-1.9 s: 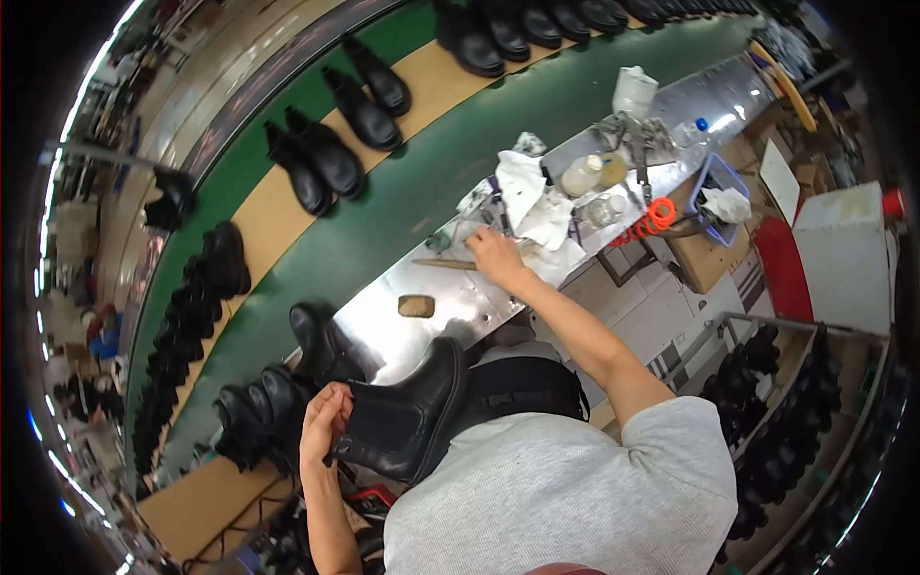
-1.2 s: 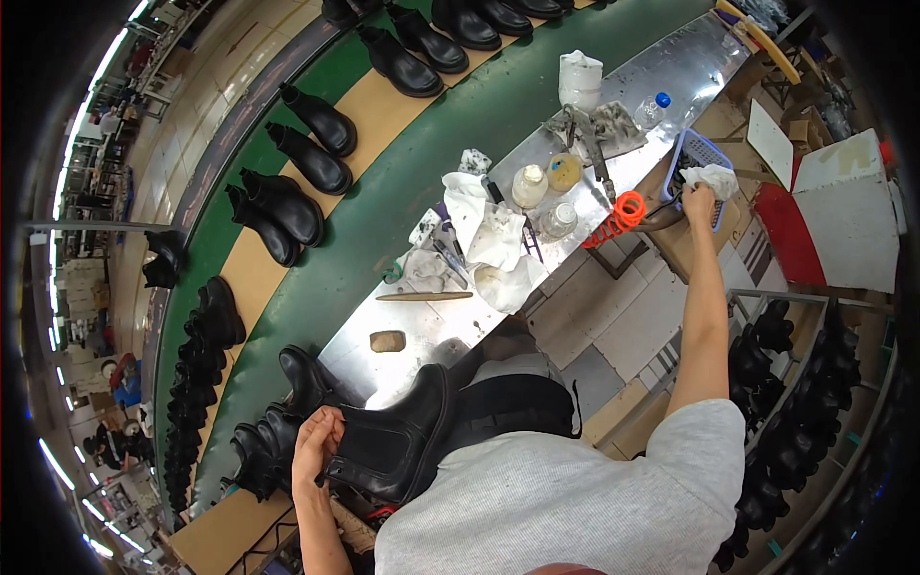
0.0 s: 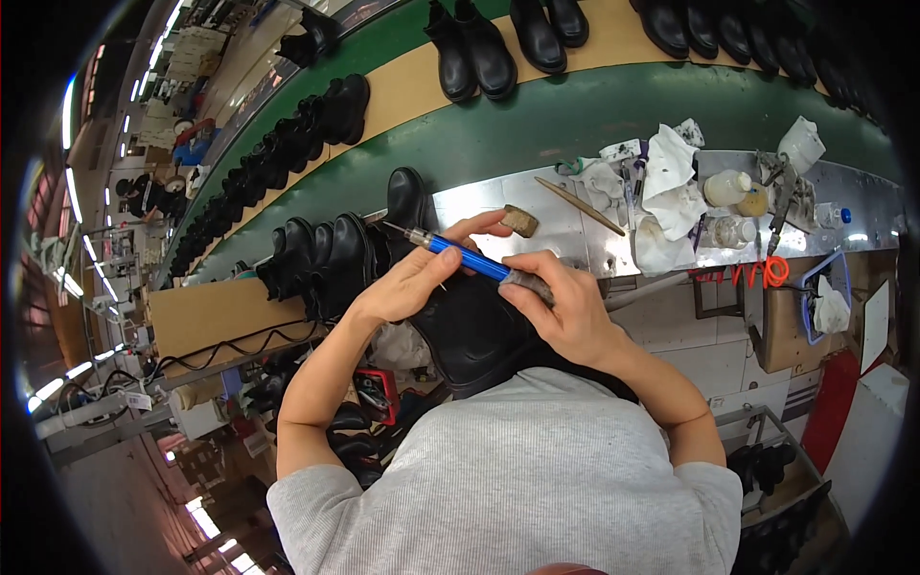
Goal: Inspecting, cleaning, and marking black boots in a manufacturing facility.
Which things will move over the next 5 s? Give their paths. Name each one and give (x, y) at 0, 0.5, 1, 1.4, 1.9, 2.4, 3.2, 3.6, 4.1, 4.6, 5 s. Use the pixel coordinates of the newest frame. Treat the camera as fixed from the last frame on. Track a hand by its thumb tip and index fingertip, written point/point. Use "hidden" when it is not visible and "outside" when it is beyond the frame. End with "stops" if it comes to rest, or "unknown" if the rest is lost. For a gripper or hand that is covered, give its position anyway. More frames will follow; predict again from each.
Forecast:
black ankle boot: (474, 328) (480, 327) (475, 330) (476, 331) (475, 331) (477, 330) (448, 224) stops
blue pen-shaped tool: (471, 260) (509, 243) (501, 314) (500, 314) (499, 316) (504, 313) (586, 239) (591, 213) (626, 265) hidden hidden
left hand: (456, 264)/(499, 224) (451, 284)/(444, 272) (447, 312)/(452, 307) (448, 311)/(451, 307) (452, 313)/(456, 306) (457, 314)/(454, 310) (587, 231)/(599, 220) (561, 176)/(569, 165) (393, 95)/(417, 100) (432, 153)/(453, 175) (311, 253)/(323, 254)
right hand: (509, 291)/(512, 262) (521, 281)/(515, 254) (503, 333)/(491, 290) (500, 333)/(490, 291) (500, 328)/(491, 292) (509, 332)/(500, 297) (590, 277)/(589, 284) (590, 251)/(601, 249) (617, 288)/(626, 293) (801, 270)/(804, 269) (728, 216)/(730, 200)

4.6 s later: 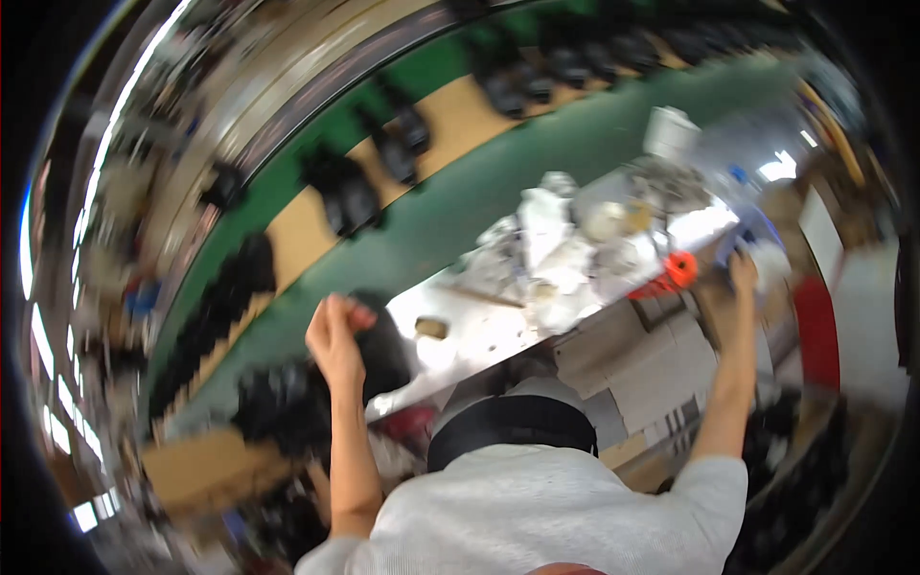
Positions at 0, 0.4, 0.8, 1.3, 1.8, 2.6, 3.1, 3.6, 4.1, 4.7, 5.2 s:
black ankle boot: (379, 345) (379, 345) (399, 328) (397, 337) (400, 352) (364, 322) (366, 354) (366, 355) (351, 357) stops
black ankle boot: (326, 352) (326, 352) (318, 356) (296, 365) (311, 341) stops
large white cloth: (552, 241) (552, 241) (552, 241) (552, 241) (546, 224) (598, 336) (578, 338) (658, 288) (376, 347) (356, 335) (359, 334)
small clear plastic bottle: (618, 259) (618, 259) (618, 259) (618, 259) (618, 259) (618, 259) (622, 286) (583, 244) stops
left hand: (332, 298)/(355, 310) (273, 385)/(284, 384) (348, 345)/(356, 342) (338, 309)/(326, 290) (379, 284)/(372, 289) (360, 273)/(351, 260) (364, 312)/(350, 294) (365, 325)/(350, 297) (351, 338)/(331, 303) stops
right hand: (732, 250)/(737, 246) (623, 249)/(623, 232) (398, 319)/(409, 321) (424, 333)/(429, 318) (551, 230)/(563, 212) (640, 326)/(640, 326) (611, 332)/(620, 300) (679, 244)/(675, 246) (360, 316)/(350, 273) (330, 309)/(322, 290) (325, 302)/(322, 291)

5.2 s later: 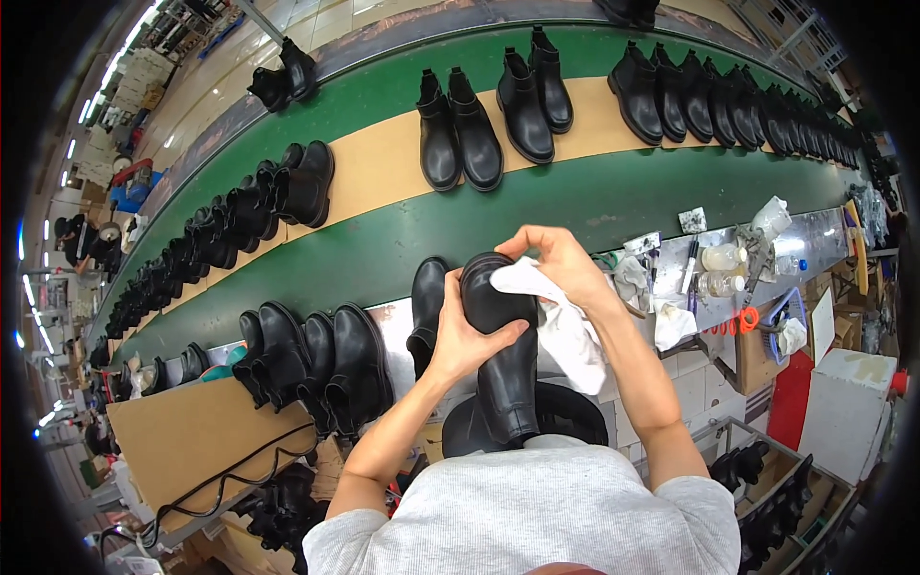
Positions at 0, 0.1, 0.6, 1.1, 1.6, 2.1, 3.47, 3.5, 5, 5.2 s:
black ankle boot: (502, 348) (503, 349) (498, 350) (501, 346) (501, 347) (500, 349) (479, 349) (482, 347) (497, 338) (496, 335)
large white cloth: (563, 325) (560, 319) (569, 331) (553, 335) (554, 324) (563, 328) (572, 351) stops
small white cloth: (673, 326) (673, 326) (673, 326) (673, 326) (673, 326) (673, 326) (673, 326) (673, 326) (661, 296) (697, 253)
left hand: (525, 326)/(479, 275) (525, 326)/(478, 274) (519, 325)/(476, 277) (520, 321)/(475, 276) (521, 323)/(475, 274) (521, 324)/(483, 279) (497, 308)/(452, 272) (497, 308)/(453, 271) (517, 308)/(479, 273) (517, 305)/(474, 263)
right hand: (507, 271)/(494, 256) (509, 268)/(500, 252) (508, 291)/(502, 267) (504, 286)/(496, 256) (500, 263)/(501, 252) (508, 274)/(501, 257) (610, 288)/(625, 279) (633, 296)/(653, 291) (678, 290)/(695, 270) (701, 257)/(713, 246)

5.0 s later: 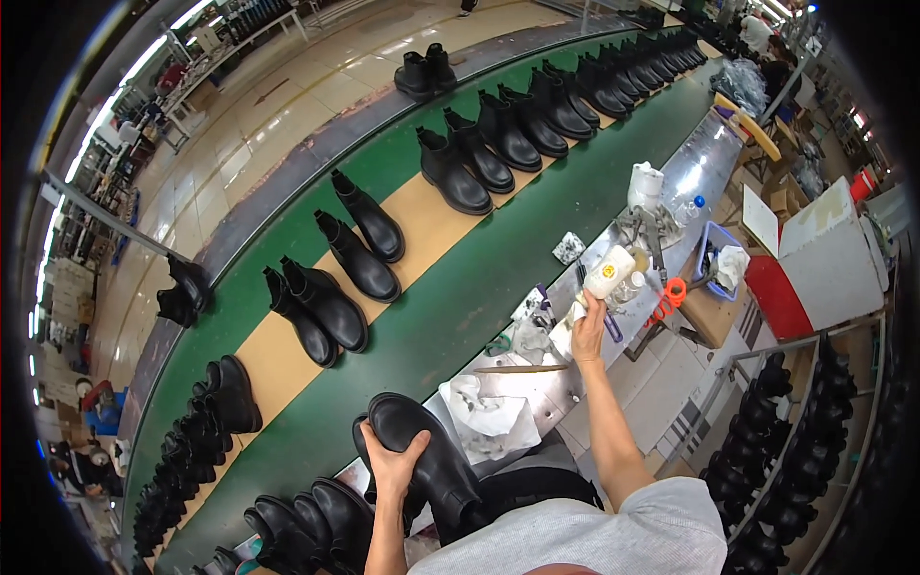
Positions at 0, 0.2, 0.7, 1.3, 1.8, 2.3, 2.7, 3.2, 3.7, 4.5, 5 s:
small white cloth: (568, 332) (583, 268) (451, 433) (434, 439) (439, 432) (420, 437) (430, 430) (408, 432) (414, 420) (535, 355) (534, 352)
bottle of cream-colored liquid: (608, 272) (594, 254) (597, 265) stops
left hand: (426, 434)/(385, 418) (424, 432)/(378, 411) (436, 436)/(390, 410) (430, 435)/(381, 417) (429, 435)/(379, 415) (431, 436)/(375, 419) (428, 439)/(380, 418) (427, 441)/(380, 415) (424, 444)/(382, 420) (400, 448)/(371, 425) (402, 444)/(369, 422)
right hand: (584, 313)/(588, 287) (591, 267)/(597, 249) (421, 409)/(396, 384) (401, 417)/(394, 393) (399, 420)/(396, 391) (392, 409)/(388, 388) (400, 410)/(394, 396) (387, 411)/(374, 393) (392, 399)/(385, 398) (540, 330)/(539, 310) (401, 427)/(400, 392)

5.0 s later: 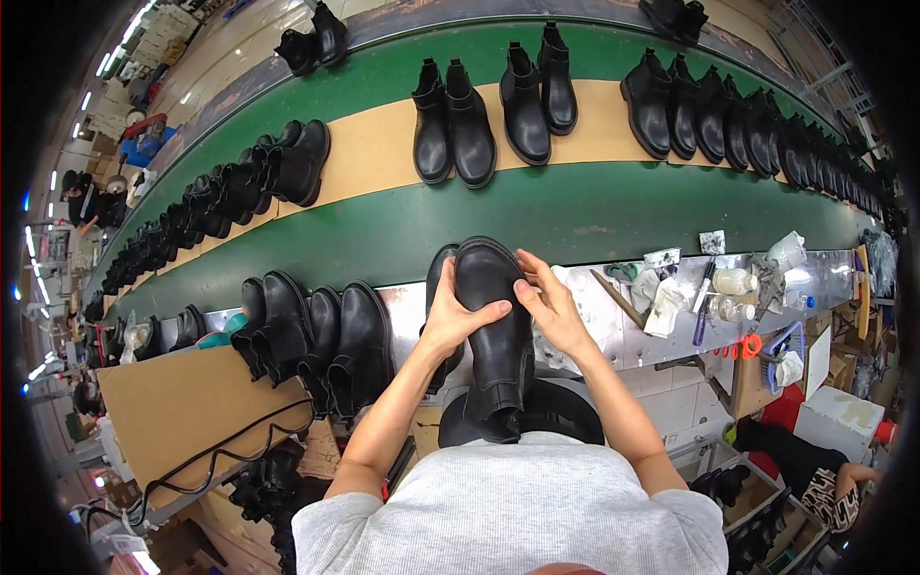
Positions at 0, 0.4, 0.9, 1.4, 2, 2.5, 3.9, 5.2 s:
small white cloth: (666, 306) (666, 306) (666, 306) (666, 306) (666, 306) (670, 306) (736, 295) (558, 257)
bottle of cream-colored liquid: (735, 282) (735, 282) (735, 282) (735, 282) (735, 282) (735, 282) (743, 252) (734, 282)
left hand: (509, 307)/(477, 263) (456, 256)/(452, 243) (487, 234)/(481, 237) (463, 235)/(493, 245) (517, 298)/(493, 247) (499, 308)/(465, 266) (537, 306)/(497, 255) (542, 325)/(510, 265)
right hand: (516, 289)/(524, 255) (517, 289)/(517, 280) (498, 306)/(522, 270) (503, 318)/(525, 276) (505, 322)/(522, 282) (661, 296)/(683, 290) (757, 278)/(747, 279) (564, 281)/(562, 275)

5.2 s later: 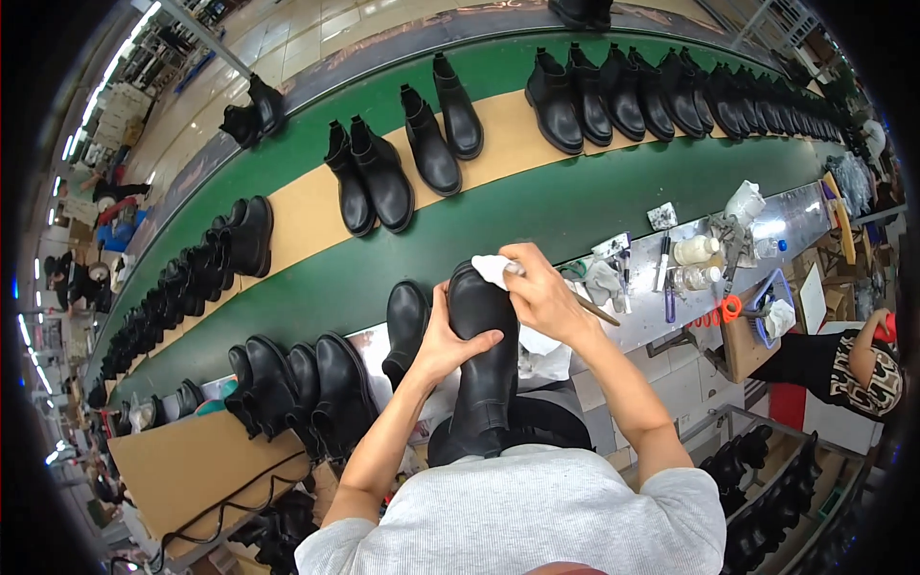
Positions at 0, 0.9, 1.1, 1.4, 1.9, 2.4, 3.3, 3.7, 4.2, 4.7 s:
black ankle boot: (483, 356) (488, 357) (491, 356) (490, 360) (475, 354) (461, 358) (450, 313) (475, 301) (441, 284) (467, 321)
black ankle boot: (404, 331) (404, 331) (404, 331) (404, 331) (404, 331) (404, 331) (404, 331) (431, 351) (383, 298) (407, 349)
small white cloth: (494, 269) (469, 314) (485, 273) (475, 269) (475, 300) (483, 326) (594, 301) stops
left hand: (500, 336)/(464, 287) (498, 350)/(455, 286) (505, 350)/(457, 287) (506, 350)/(459, 285) (488, 356)/(450, 290) (464, 356)/(433, 296) (390, 321)/(388, 324) (382, 351)/(405, 341) (369, 309)/(394, 302) (400, 363)/(417, 355)
right hand: (513, 290)/(509, 285) (492, 338)/(477, 318) (507, 306)/(488, 279) (499, 294)/(477, 271) (494, 323)/(481, 306) (501, 345)/(487, 337) (493, 319)/(497, 306) (488, 282)/(472, 299) (458, 268)/(451, 291) (489, 326)/(501, 311)

